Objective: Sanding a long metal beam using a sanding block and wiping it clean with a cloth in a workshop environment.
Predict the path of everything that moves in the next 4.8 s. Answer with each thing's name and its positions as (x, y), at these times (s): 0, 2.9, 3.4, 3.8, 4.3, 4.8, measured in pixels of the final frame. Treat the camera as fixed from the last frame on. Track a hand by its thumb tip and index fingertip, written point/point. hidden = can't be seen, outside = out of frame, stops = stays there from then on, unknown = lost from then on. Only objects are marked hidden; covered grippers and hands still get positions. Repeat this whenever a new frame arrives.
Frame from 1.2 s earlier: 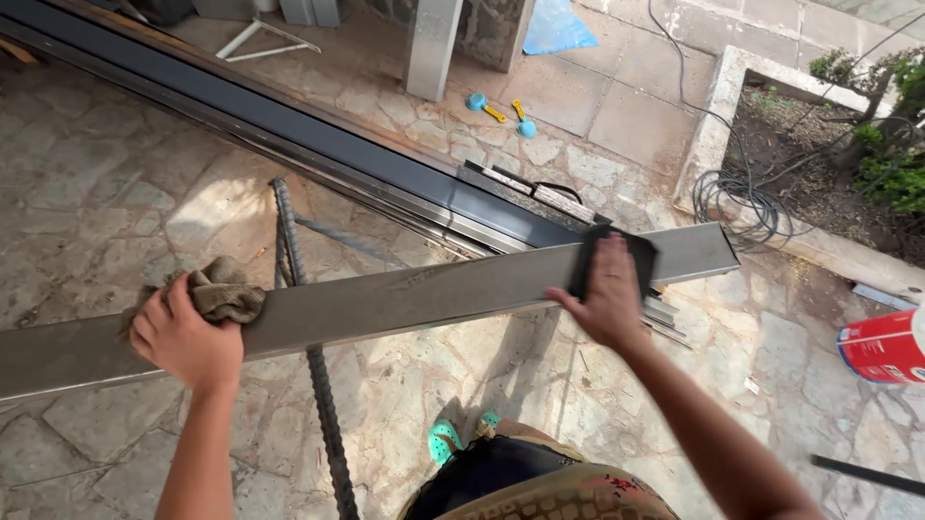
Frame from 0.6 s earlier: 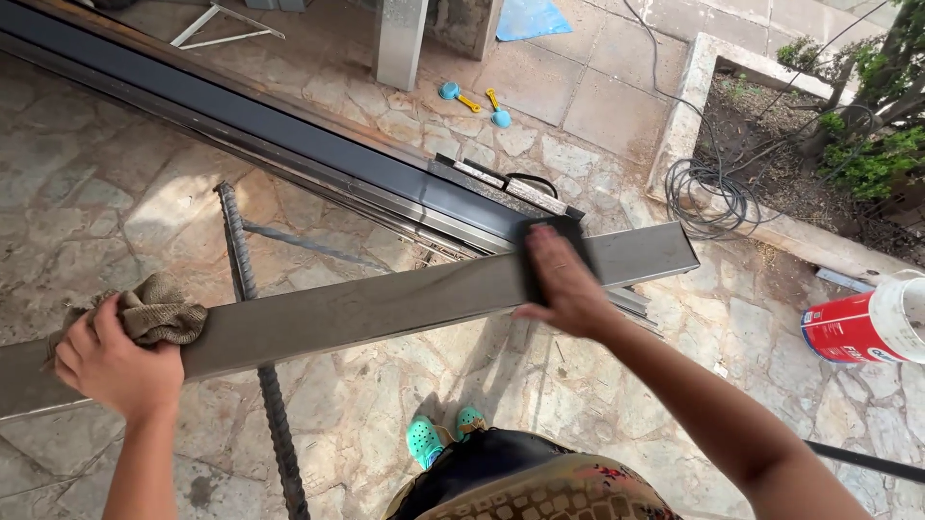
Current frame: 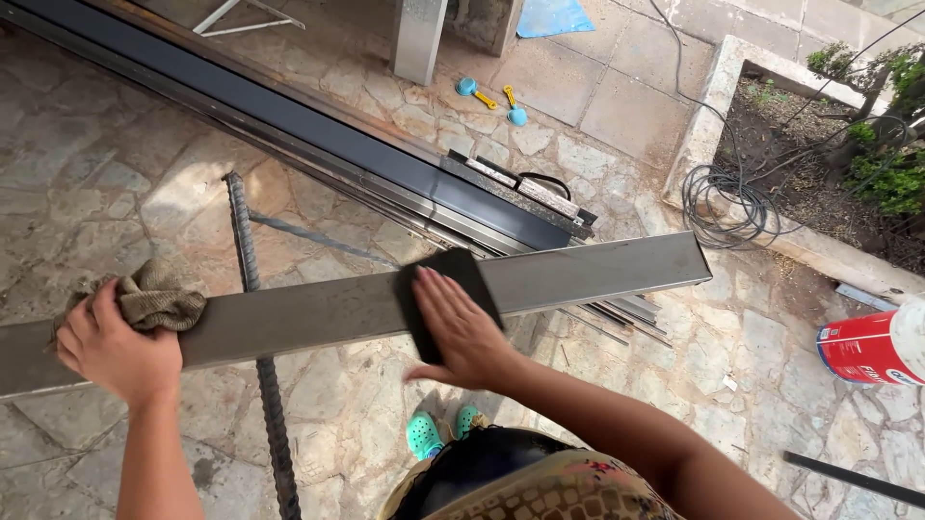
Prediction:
black sanding pad: (448, 303) (632, 272) (669, 255) (634, 267) (619, 267) (609, 264)
right hand: (407, 372)/(423, 277) (563, 278)/(624, 242) (617, 300)/(645, 235) (566, 277)/(625, 238) (574, 317)/(595, 244) (545, 271)/(601, 233)

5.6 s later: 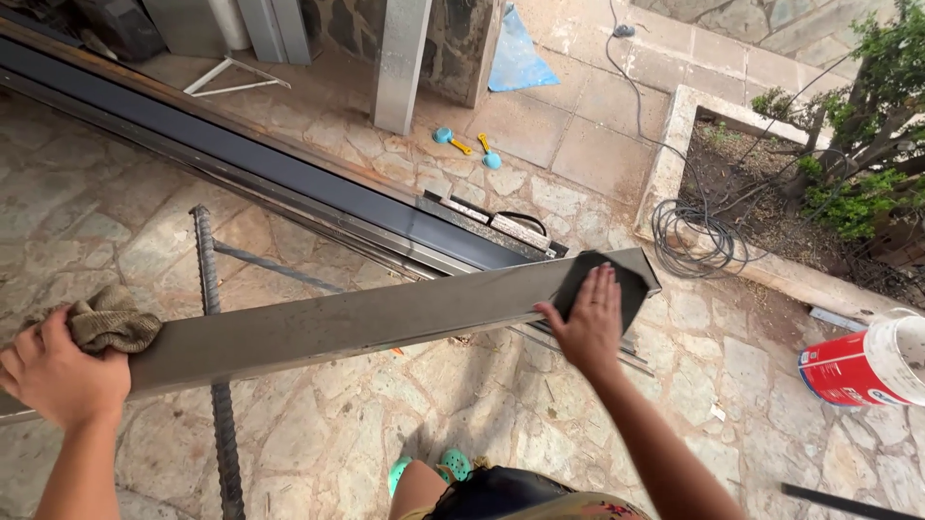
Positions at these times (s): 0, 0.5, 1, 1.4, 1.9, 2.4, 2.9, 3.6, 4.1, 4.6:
black sanding pad: (600, 293) (491, 304) (610, 285) (425, 308) (420, 306) (420, 306) (423, 310) (374, 316) (352, 324) (350, 326)
olive-brown cloth: (107, 324) (108, 325) (104, 328) (42, 336) (491, 351) (640, 312) (611, 292) (458, 309) (429, 312) (601, 290)
left hand: (99, 343)/(69, 313) (98, 352)/(69, 314) (91, 343)/(69, 314) (42, 334)/(21, 324) (440, 376)/(412, 294) (506, 392)/(503, 347) (437, 376)/(450, 317) (411, 360)/(395, 327) (390, 363)/(374, 330) (390, 366)/(373, 330)
right hand: (538, 304)/(595, 268) (457, 366)/(467, 284) (548, 288)/(601, 259) (360, 347)/(411, 278) (542, 290)/(458, 273) (662, 295)/(661, 274) (601, 269)/(621, 245) (437, 304)/(452, 271) (406, 330)/(412, 288) (590, 280)/(603, 255)

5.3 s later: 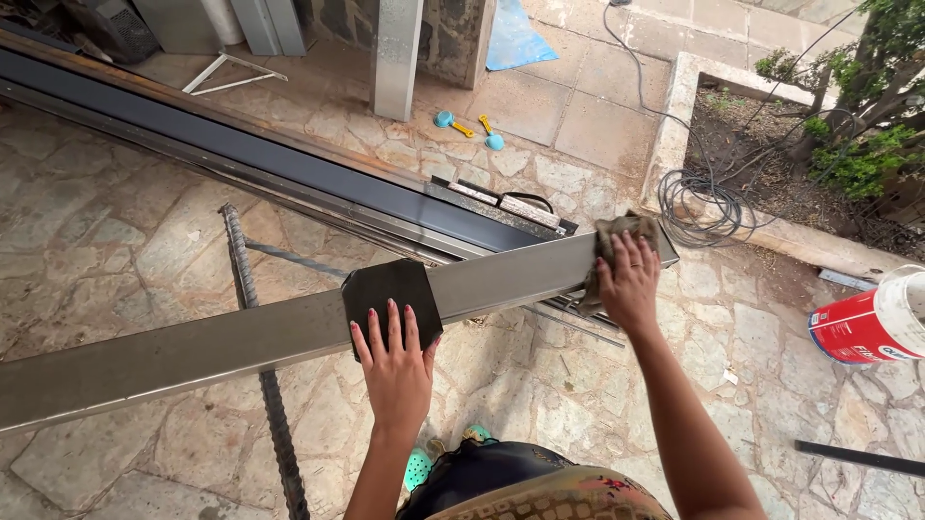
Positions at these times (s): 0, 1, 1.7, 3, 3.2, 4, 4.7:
black sanding pad: (392, 309) (394, 311) (394, 311) (393, 310) (389, 310) (365, 332) (396, 300)
olive-brown cloth: (619, 257) (538, 330) (535, 336) (127, 355) (177, 331) (141, 347) (155, 341)
left hand: (439, 342)/(409, 307) (523, 368)/(518, 344) (559, 326)/(548, 316) (133, 359)/(83, 331) (184, 338)/(160, 304) (138, 341)/(120, 323) (166, 334)/(142, 340)
right hand: (599, 264)/(616, 236) (565, 318)/(566, 296) (613, 324)/(638, 273) (345, 368)/(364, 292) (327, 375)/(353, 291) (320, 417)/(322, 316) (342, 381)/(349, 285)

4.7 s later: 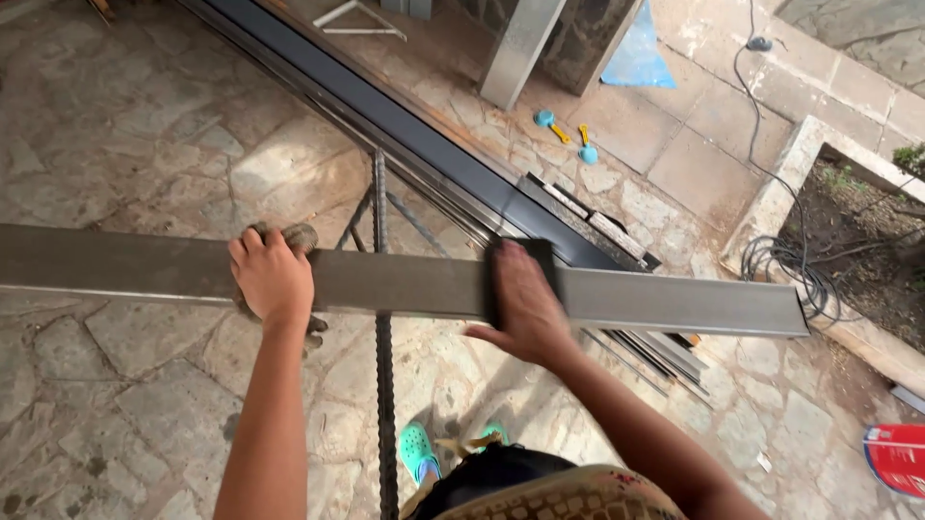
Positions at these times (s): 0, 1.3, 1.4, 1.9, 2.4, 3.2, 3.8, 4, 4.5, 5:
black sanding pad: (523, 285) (487, 305) (543, 304) (505, 301) (489, 298) (412, 300) (437, 273) (430, 301) (482, 301) (517, 299)
right hand: (458, 345)/(492, 257) (431, 368)/(463, 275) (481, 354)/(518, 273) (444, 370)/(473, 274) (427, 368)/(454, 271) (368, 381)/(381, 276) (385, 352)/(401, 252) (387, 380)/(397, 277) (430, 377)/(451, 277) (457, 364)/(487, 272)

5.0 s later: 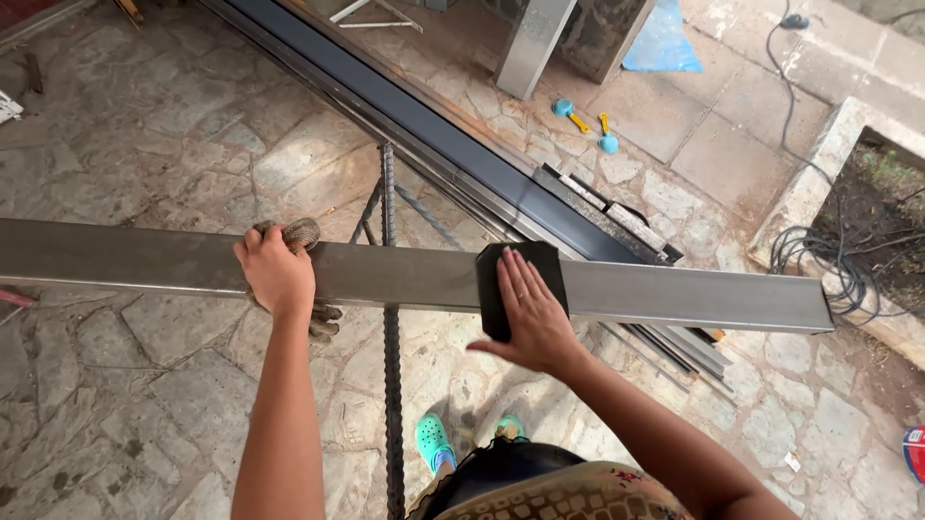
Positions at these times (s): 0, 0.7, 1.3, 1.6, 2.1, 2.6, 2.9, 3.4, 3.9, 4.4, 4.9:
black sanding pad: (522, 290) (493, 296) (563, 304) (523, 297) (546, 305) (569, 303) (535, 290) (501, 281) stops
olive-brown cloth: (289, 243) (291, 244) (289, 244) (291, 246) (288, 243) (289, 244) (289, 244) (289, 243) (259, 278) (486, 311) (786, 380)
left hand: (300, 252)/(283, 236) (296, 254)/(281, 237) (294, 254)/(278, 238) (294, 254)/(279, 237) (293, 256)/(277, 238) (291, 255)/(278, 238) (293, 258)/(277, 239) (292, 254)/(278, 236) (239, 277)/(245, 249) (489, 294)/(479, 259) (558, 367)/(557, 327)
right hand: (462, 355)/(491, 263) (441, 364)/(469, 269) (505, 358)/(538, 275) (475, 358)/(500, 269) (495, 366)/(525, 278) (513, 359)/(544, 276) (483, 350)/(514, 264) (451, 341)/(479, 257) (477, 342)/(479, 266) (542, 379)/(534, 355) (826, 381)/(846, 366)

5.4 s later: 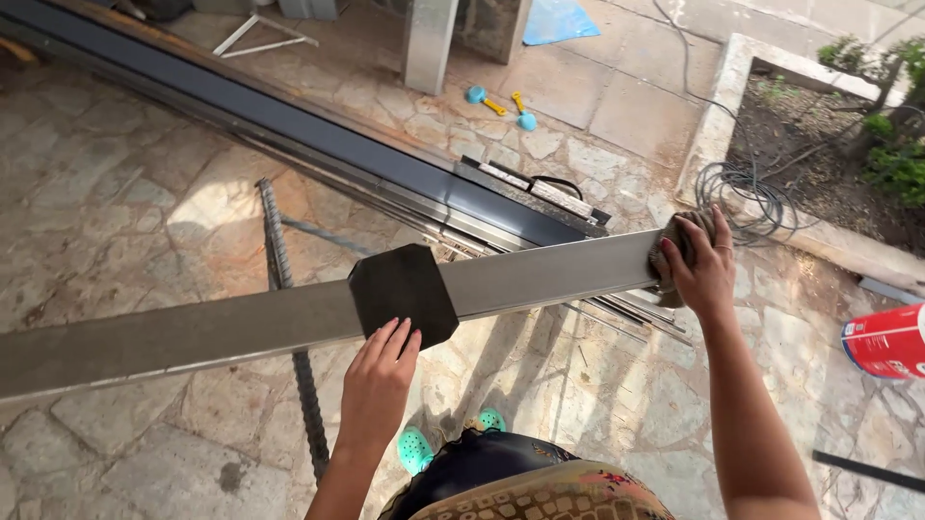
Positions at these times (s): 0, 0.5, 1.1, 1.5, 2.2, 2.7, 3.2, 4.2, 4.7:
black sanding pad: (403, 298) (385, 291) (104, 473) outside (212, 317) (201, 322) (201, 322) hidden hidden
olive-brown cloth: (685, 256) (547, 268) (344, 315) (241, 324) (424, 291) (341, 404) outside outside outside
left hand: (399, 362)/(418, 331) (378, 337)/(378, 325) (117, 503)/(95, 507) outside (235, 375)/(236, 348) (261, 471)/(284, 392) outside outside outside
right hand: (665, 246)/(678, 220) (533, 275)/(531, 250) (289, 329)/(284, 291) (211, 351)/(164, 325) (406, 295)/(397, 270) (353, 387)/(330, 378) outside outside outside

